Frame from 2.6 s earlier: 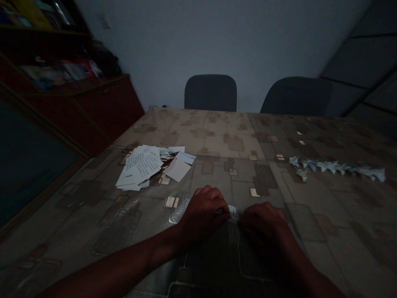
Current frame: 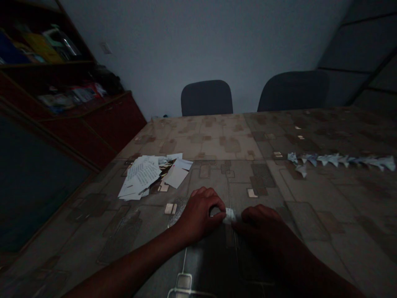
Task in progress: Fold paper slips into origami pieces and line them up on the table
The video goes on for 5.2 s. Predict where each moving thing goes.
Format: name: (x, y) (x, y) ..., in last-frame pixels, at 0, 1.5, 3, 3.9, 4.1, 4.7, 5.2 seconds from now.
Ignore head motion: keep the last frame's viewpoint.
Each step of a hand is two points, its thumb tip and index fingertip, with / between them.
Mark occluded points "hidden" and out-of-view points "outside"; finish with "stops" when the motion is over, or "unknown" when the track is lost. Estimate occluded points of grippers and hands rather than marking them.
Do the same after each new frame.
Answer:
small folded printed paper slip: (230, 216) (236, 220) (240, 221) (240, 213) (240, 213) (241, 214) (239, 210)
left hand: (223, 213)/(224, 212) (230, 224)/(228, 222) (234, 225)/(231, 224) (240, 221)/(237, 200) (240, 219)/(237, 198) stops
right hand: (241, 226)/(233, 228) (248, 224)/(244, 228) (248, 223)/(246, 219) (249, 211)/(251, 216) (249, 209)/(252, 217) (250, 209)/(254, 218) (245, 215)/(245, 216)

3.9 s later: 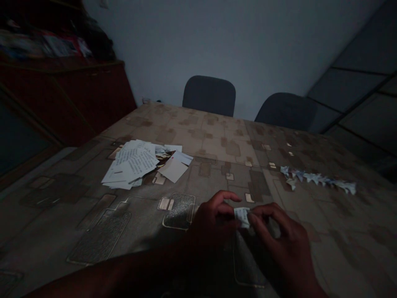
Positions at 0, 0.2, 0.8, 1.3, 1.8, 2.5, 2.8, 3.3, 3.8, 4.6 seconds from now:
left hand: (242, 225)/(239, 204) (242, 223)/(239, 202) (242, 222)/(241, 202) (240, 222)/(239, 201) (236, 216)/(236, 196) (234, 221)/(238, 218) (238, 221)/(237, 224) (236, 213)/(231, 223) (236, 217)/(240, 212) (232, 212)/(235, 212)
right hand: (253, 216)/(253, 221) (252, 214)/(253, 222) (253, 215)/(254, 223) (246, 220)/(247, 220) (247, 227)/(242, 222) (242, 219)/(241, 226) (242, 218)/(242, 229) (244, 217)/(250, 234) (247, 215)/(247, 233) (245, 218)/(240, 227)

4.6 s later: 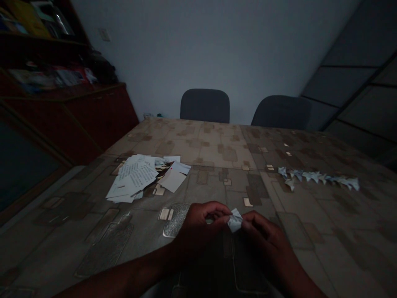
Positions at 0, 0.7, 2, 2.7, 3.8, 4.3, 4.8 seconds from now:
small folded printed paper slip: (235, 220) (230, 226) (226, 228) stops
left hand: (230, 217)/(232, 217) (224, 225)/(227, 221) (220, 250)/(228, 244) (219, 248)/(225, 243) (220, 250)/(226, 243) stops
right hand: (242, 222)/(240, 232) (238, 234)/(236, 235) (236, 237)/(231, 232) (234, 232)/(234, 235) (243, 228)/(240, 227) (238, 228)/(236, 226) (242, 235)/(235, 231)

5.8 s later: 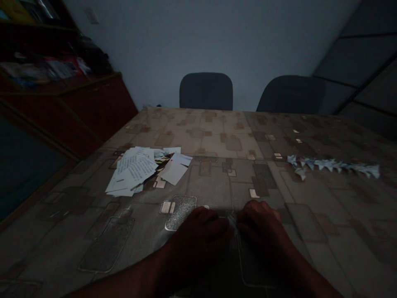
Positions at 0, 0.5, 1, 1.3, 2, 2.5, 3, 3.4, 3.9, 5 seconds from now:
small folded printed paper slip: (233, 223) (232, 221) (233, 223) (233, 223) (234, 221) (233, 222) (235, 223) (235, 222) (232, 217) (238, 230)
left hand: (225, 242)/(233, 234) (224, 240)/(232, 234) (225, 242)/(232, 234) (225, 242)/(232, 234) (226, 244)/(232, 235) (226, 239)/(229, 235) (224, 240)/(227, 236) (222, 232)/(218, 237) (225, 224)/(229, 220) (220, 242)/(232, 240)
right hand: (242, 223)/(241, 225) (241, 223)/(240, 226) (241, 223)/(242, 228) (241, 222)/(240, 227) (247, 219)/(244, 223) (246, 221)/(241, 220) (249, 220)/(243, 219) (245, 213)/(238, 212) (240, 219)/(239, 224) (246, 235)/(246, 241)

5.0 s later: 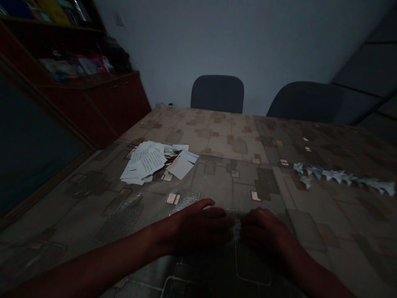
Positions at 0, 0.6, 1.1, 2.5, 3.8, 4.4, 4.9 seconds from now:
left hand: (219, 236)/(230, 236) (210, 242)/(225, 233) (212, 238)/(221, 235) (216, 252)/(227, 241) (212, 245)/(223, 239) (211, 246)/(220, 241) (213, 242)/(220, 239)
right hand: (243, 234)/(243, 240) (237, 234)/(237, 241) (240, 233)/(240, 239) (239, 232)/(240, 234) (241, 227)/(238, 224) (234, 232)/(234, 218) (247, 229)/(238, 221)

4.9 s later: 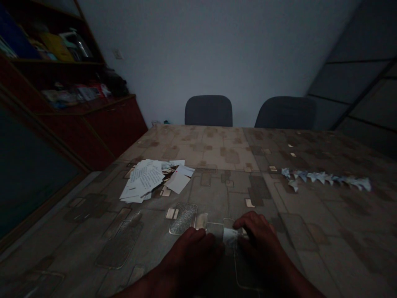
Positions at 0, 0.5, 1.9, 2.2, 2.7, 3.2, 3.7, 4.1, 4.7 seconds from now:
left hand: (213, 254)/(220, 251) (215, 241)/(215, 245) (230, 240)/(224, 242) (227, 238)/(220, 243) (224, 239)/(222, 247) (222, 244)/(219, 250) (223, 241)/(220, 246) (223, 238)/(221, 244) (223, 239)/(224, 245)
right hand: (245, 237)/(236, 230) (238, 231)/(238, 234) (237, 234)/(242, 242) (236, 232)/(238, 242) (233, 234)/(235, 240) (236, 234)/(235, 243) stops

